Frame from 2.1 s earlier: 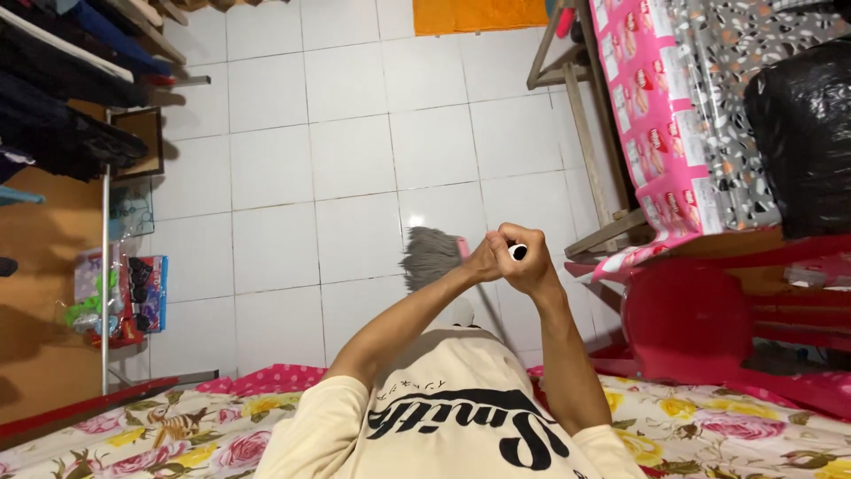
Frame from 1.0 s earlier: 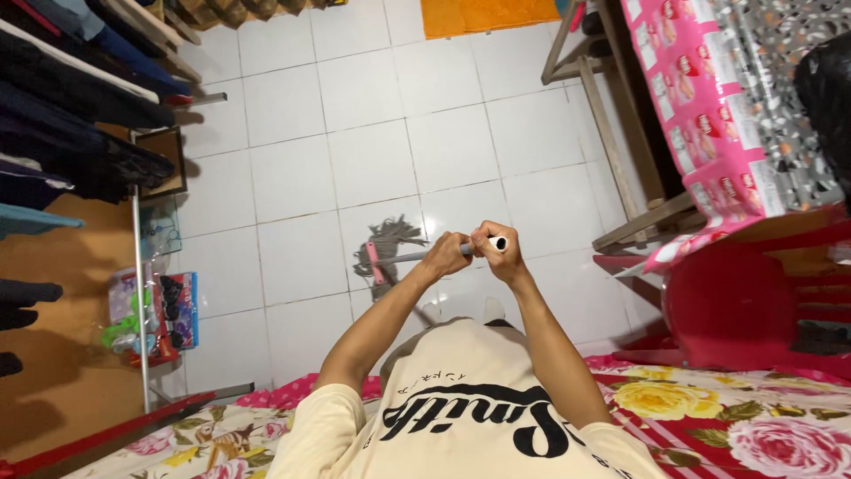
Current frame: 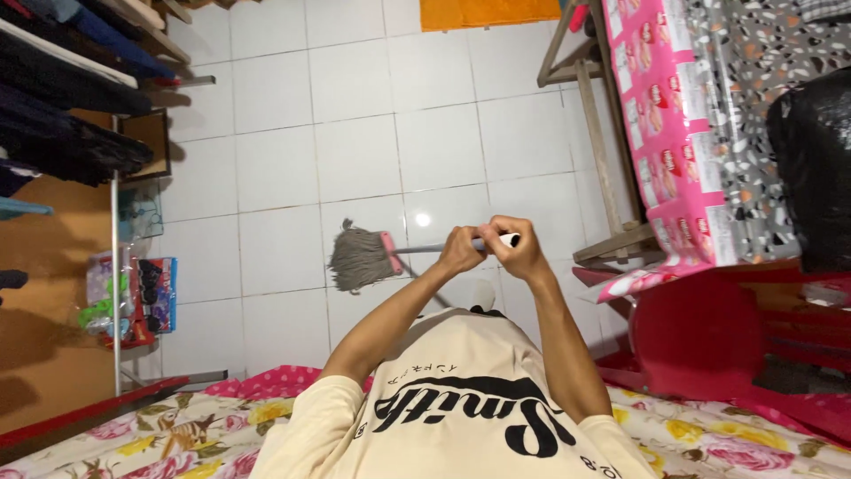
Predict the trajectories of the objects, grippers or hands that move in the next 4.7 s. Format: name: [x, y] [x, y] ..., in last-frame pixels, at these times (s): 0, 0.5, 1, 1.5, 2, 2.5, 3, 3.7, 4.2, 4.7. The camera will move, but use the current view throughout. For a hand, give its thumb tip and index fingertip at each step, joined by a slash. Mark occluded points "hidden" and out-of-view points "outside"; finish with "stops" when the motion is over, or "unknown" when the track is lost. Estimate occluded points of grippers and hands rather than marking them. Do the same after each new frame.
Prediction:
grey string mop with pink clamp: [394, 253] [537, 222] [452, 216] [313, 217] [362, 211] [523, 201] [474, 193] [314, 205] [335, 190] [503, 145]
left hand: [487, 249]/[487, 242] [579, 241]/[576, 237] [529, 233]/[528, 230] [418, 222]/[421, 217] [467, 212]/[464, 209] [570, 209]/[565, 200] [548, 208]/[546, 202] [421, 213]/[423, 208] [441, 196]/[441, 191] [562, 160]/[562, 156]
right hand: [483, 228]/[491, 245] [561, 218]/[564, 224] [527, 212]/[533, 223] [417, 201]/[423, 214] [463, 190]/[469, 207] [546, 173]/[556, 191] [533, 170]/[544, 196] [422, 183]/[426, 203] [444, 162]/[452, 181] [561, 111]/[571, 130]

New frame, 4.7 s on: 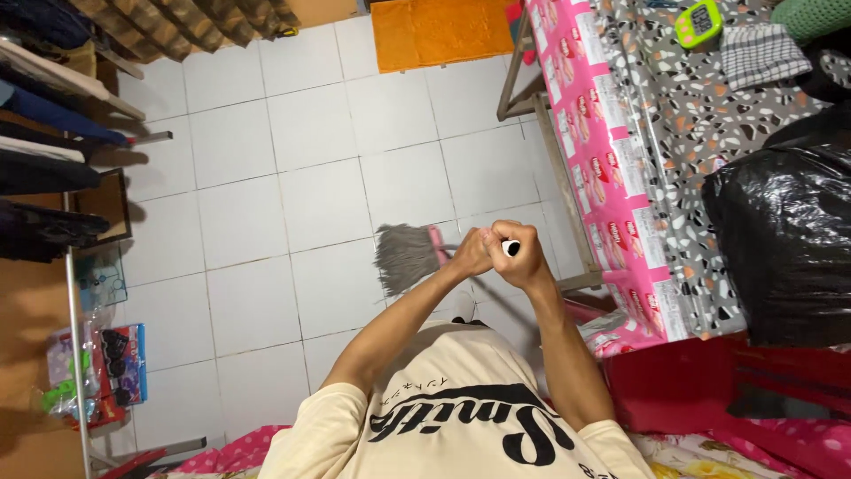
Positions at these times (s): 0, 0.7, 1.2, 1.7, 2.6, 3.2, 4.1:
grey string mop with pink clamp: [439, 246] [439, 235] [316, 235] [311, 235] [444, 233] [303, 212] [349, 189]
left hand: [505, 247]/[505, 240] [516, 252]/[509, 248] [413, 254]/[416, 247] [422, 252]/[419, 246] [513, 252]/[508, 249] [407, 246]/[412, 241] [443, 213]/[444, 201]
right hand: [485, 231]/[498, 247] [505, 227]/[512, 244] [413, 232]/[417, 247] [416, 234]/[416, 248] [485, 228]/[494, 246] [399, 226]/[400, 240] [433, 180]/[439, 200]

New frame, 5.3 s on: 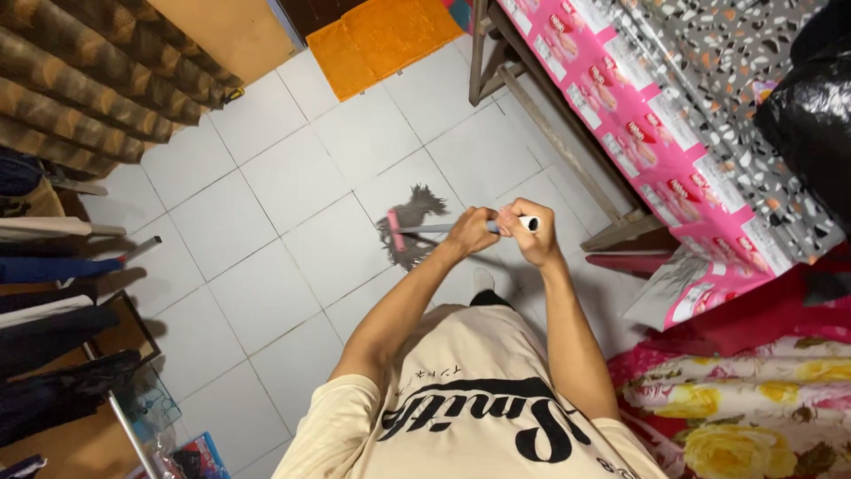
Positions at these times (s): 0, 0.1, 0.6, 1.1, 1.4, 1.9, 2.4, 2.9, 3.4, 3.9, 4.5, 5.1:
grey string mop with pink clamp: [399, 230] [372, 234] [299, 242] [394, 184] [495, 144] [451, 152] [318, 179] [309, 183] [451, 155] [387, 176] [275, 177] [315, 152]
left hand: [496, 233]/[500, 222] [476, 239]/[479, 227] [401, 238]/[401, 229] [491, 189]/[484, 179] [544, 174]/[537, 172] [533, 182]/[530, 172] [416, 197]/[417, 184] [414, 194]/[408, 183] [493, 183]/[487, 182] [465, 199]/[460, 193] [376, 200]/[377, 187] [417, 154]/[412, 144]
right hand: [503, 212]/[509, 227] [483, 216]/[487, 231] [398, 222]/[406, 236] [477, 157]/[490, 176] [524, 140]/[536, 149] [523, 140]/[530, 158] [406, 168]/[412, 183] [400, 168]/[403, 182] [457, 150]/[475, 162] [446, 170]/[453, 186] [362, 176]/[367, 189] [397, 123]/[406, 137]

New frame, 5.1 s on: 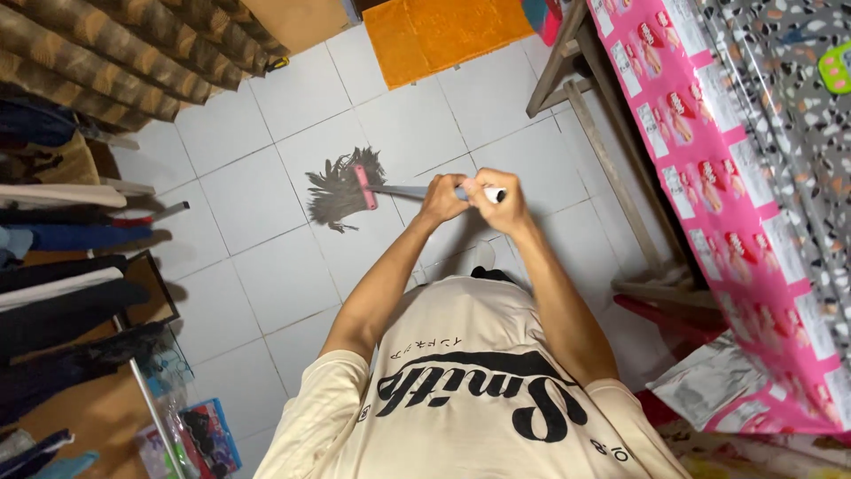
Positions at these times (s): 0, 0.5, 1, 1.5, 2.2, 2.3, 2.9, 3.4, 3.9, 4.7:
grey string mop with pink clamp: [368, 188] [534, 166] [459, 190] [333, 213] [368, 198] [396, 190] [501, 156] [406, 174] [357, 182] [451, 109]
left hand: [475, 199]/[471, 184] [576, 190]/[570, 182] [551, 205]/[545, 190] [442, 219]/[442, 207] [478, 191]/[467, 180] [500, 181]/[491, 168] [587, 175]/[582, 172] [509, 189]/[505, 179] [465, 189]/[458, 179] [548, 148]/[542, 132]
right hand: [467, 183]/[474, 198] [559, 170]/[569, 179] [543, 177]/[551, 195] [440, 198]/[446, 215] [470, 169]/[479, 186] [494, 156]/[504, 175] [571, 157]/[579, 165] [498, 163]/[507, 180] [460, 172]/[468, 184] [536, 107]/[543, 128]

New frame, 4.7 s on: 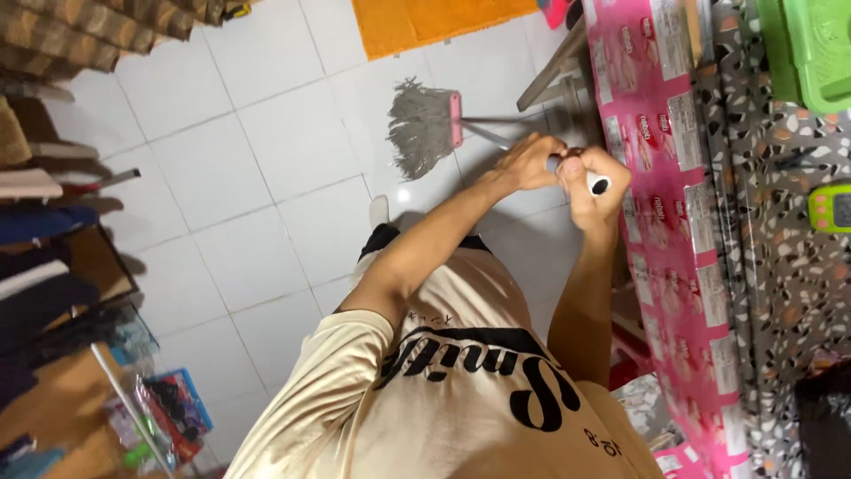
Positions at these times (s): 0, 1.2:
grey string mop with pink clamp: [457, 120] [274, 147]
left hand: [566, 176]/[562, 151] [403, 220]/[407, 212]
right hand: [570, 160]/[573, 181] [389, 230]/[392, 250]

